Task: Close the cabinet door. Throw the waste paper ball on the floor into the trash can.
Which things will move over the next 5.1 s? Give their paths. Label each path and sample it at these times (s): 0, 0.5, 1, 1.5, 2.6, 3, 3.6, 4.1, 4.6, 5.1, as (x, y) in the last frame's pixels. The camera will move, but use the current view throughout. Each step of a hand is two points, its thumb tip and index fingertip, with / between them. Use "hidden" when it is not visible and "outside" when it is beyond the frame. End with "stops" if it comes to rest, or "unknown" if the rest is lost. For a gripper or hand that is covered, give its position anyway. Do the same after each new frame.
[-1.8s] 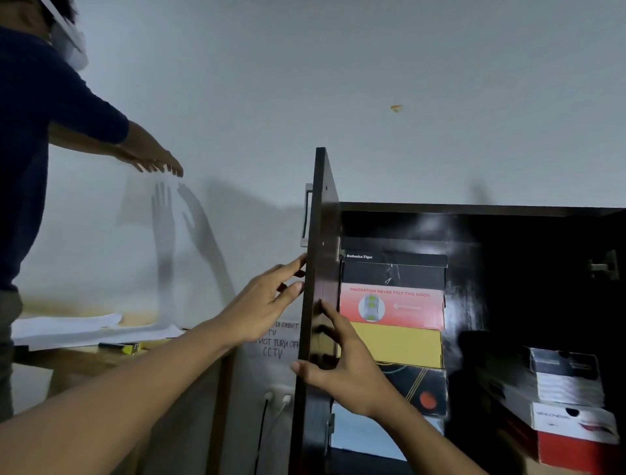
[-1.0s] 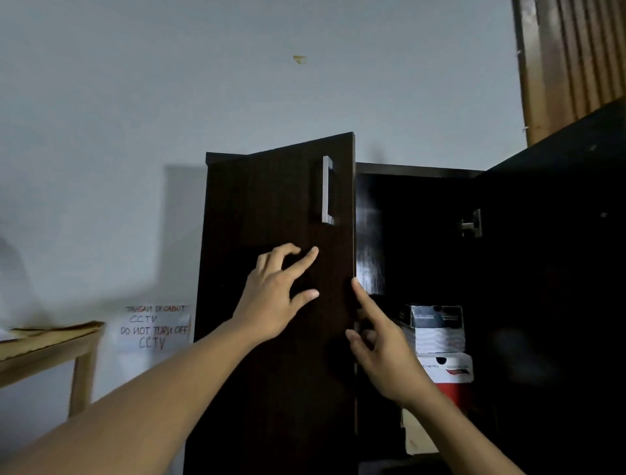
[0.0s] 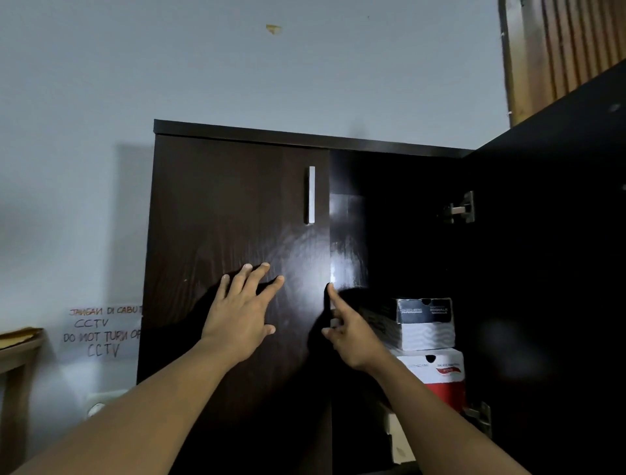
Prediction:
dark wooden cabinet door: (238, 304) (303, 287) (303, 287) (303, 287) (241, 310) (237, 318) (258, 403) (258, 403) hidden hidden
dark wooden cabinet door: (553, 294) (553, 294) (579, 374) (494, 338) (405, 321) (402, 331) outside stops
left hand: (277, 320)/(280, 268) (532, 325)/(504, 250) outside (583, 320)/(560, 242) (345, 355)/(340, 280) (349, 355)/(340, 282) outside/(542, 449) outside outside outside
right hand: (322, 329)/(325, 280) outside outside (579, 448)/(561, 407) (358, 414)/(378, 351) (367, 416)/(378, 351) outside outside unknown

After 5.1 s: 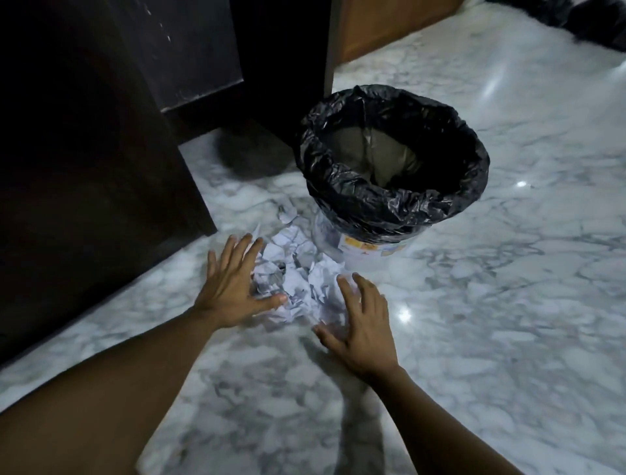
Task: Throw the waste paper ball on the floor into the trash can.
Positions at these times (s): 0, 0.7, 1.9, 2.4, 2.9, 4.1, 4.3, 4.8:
bunch of crumpled white paper: (296, 274) (289, 291) (287, 324) (288, 324) (290, 317) (292, 323) stops
left hand: (285, 297)/(260, 237) (298, 269)/(294, 244) (274, 389)/(280, 285) (281, 368)/(289, 298) (281, 357)/(286, 289) (294, 367)/(293, 311) (294, 364)/(284, 298) (294, 359)/(296, 313)
right hand: (316, 322)/(341, 275) (305, 317)/(322, 271) (308, 380)/(319, 288) (295, 374)/(291, 301) (301, 357)/(303, 293) (307, 386)/(290, 310) (305, 384)/(291, 309) (302, 384)/(304, 293)

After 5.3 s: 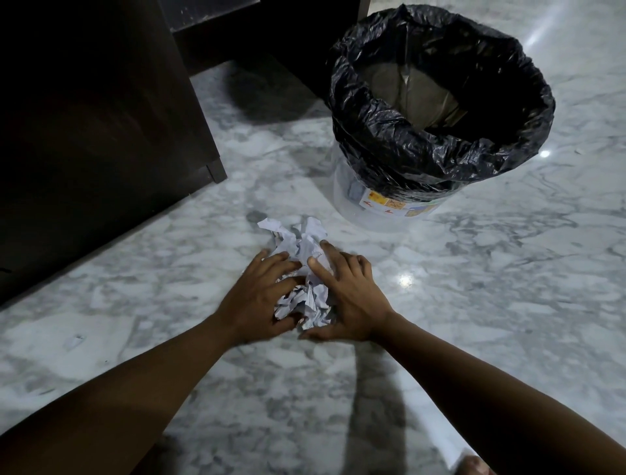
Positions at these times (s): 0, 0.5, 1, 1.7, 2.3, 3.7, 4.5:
bunch of crumpled white paper: (304, 277) (306, 276) (309, 277) (309, 274) (308, 283) (310, 254) (358, 118)
left hand: (301, 311)/(302, 278) (305, 315)/(297, 251) (300, 306)/(298, 264) (302, 289)/(305, 256) (291, 282)/(303, 271) (286, 265)/(290, 250) (281, 125)/(288, 74)
right hand: (304, 329)/(309, 253) (304, 315)/(308, 263) (309, 303)/(309, 266) (315, 292)/(314, 269) (321, 288)/(310, 262) (330, 263)/(325, 247) (445, 126)/(433, 109)

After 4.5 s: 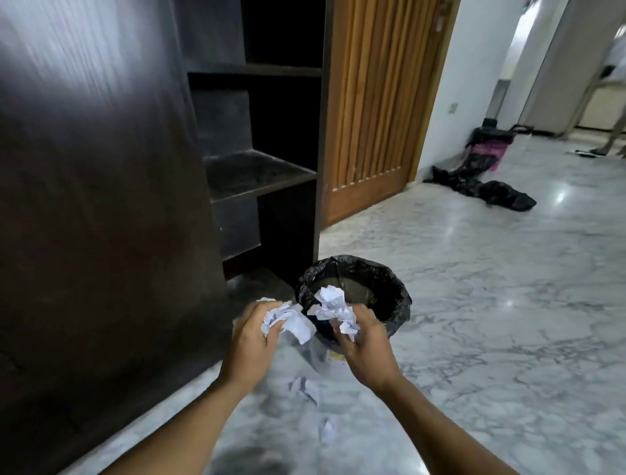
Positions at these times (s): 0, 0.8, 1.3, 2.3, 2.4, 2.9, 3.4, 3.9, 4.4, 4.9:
bunch of crumpled white paper: (310, 313) (346, 270) (352, 283) (341, 309) stops
white paper scrap: (304, 389) (304, 389) (304, 389) (304, 389) (304, 389) (304, 389) (304, 389) (299, 387) (309, 395) (309, 304)
small white paper scrap: (327, 429) (327, 429) (327, 429) (327, 429) (327, 429) (324, 431) (330, 395) hidden hidden hidden
left hand: (277, 322)/(280, 306) (330, 264)/(327, 255) (350, 265)/(348, 258) (305, 284)/(303, 277) (295, 315)/(291, 308) (284, 429)/(264, 403) (289, 442)/(265, 406) (289, 440)/(265, 406) (290, 441)/(265, 407) (299, 446)/(265, 402)
right hand: (334, 320)/(329, 315) (370, 281)/(363, 268) (348, 291)/(360, 259) (341, 298)/(341, 275) (328, 327)/(327, 305) (318, 431)/(320, 413) (327, 395)/(326, 388) (296, 388)/(298, 379) (322, 399)/(307, 389) (312, 305)/(310, 298)

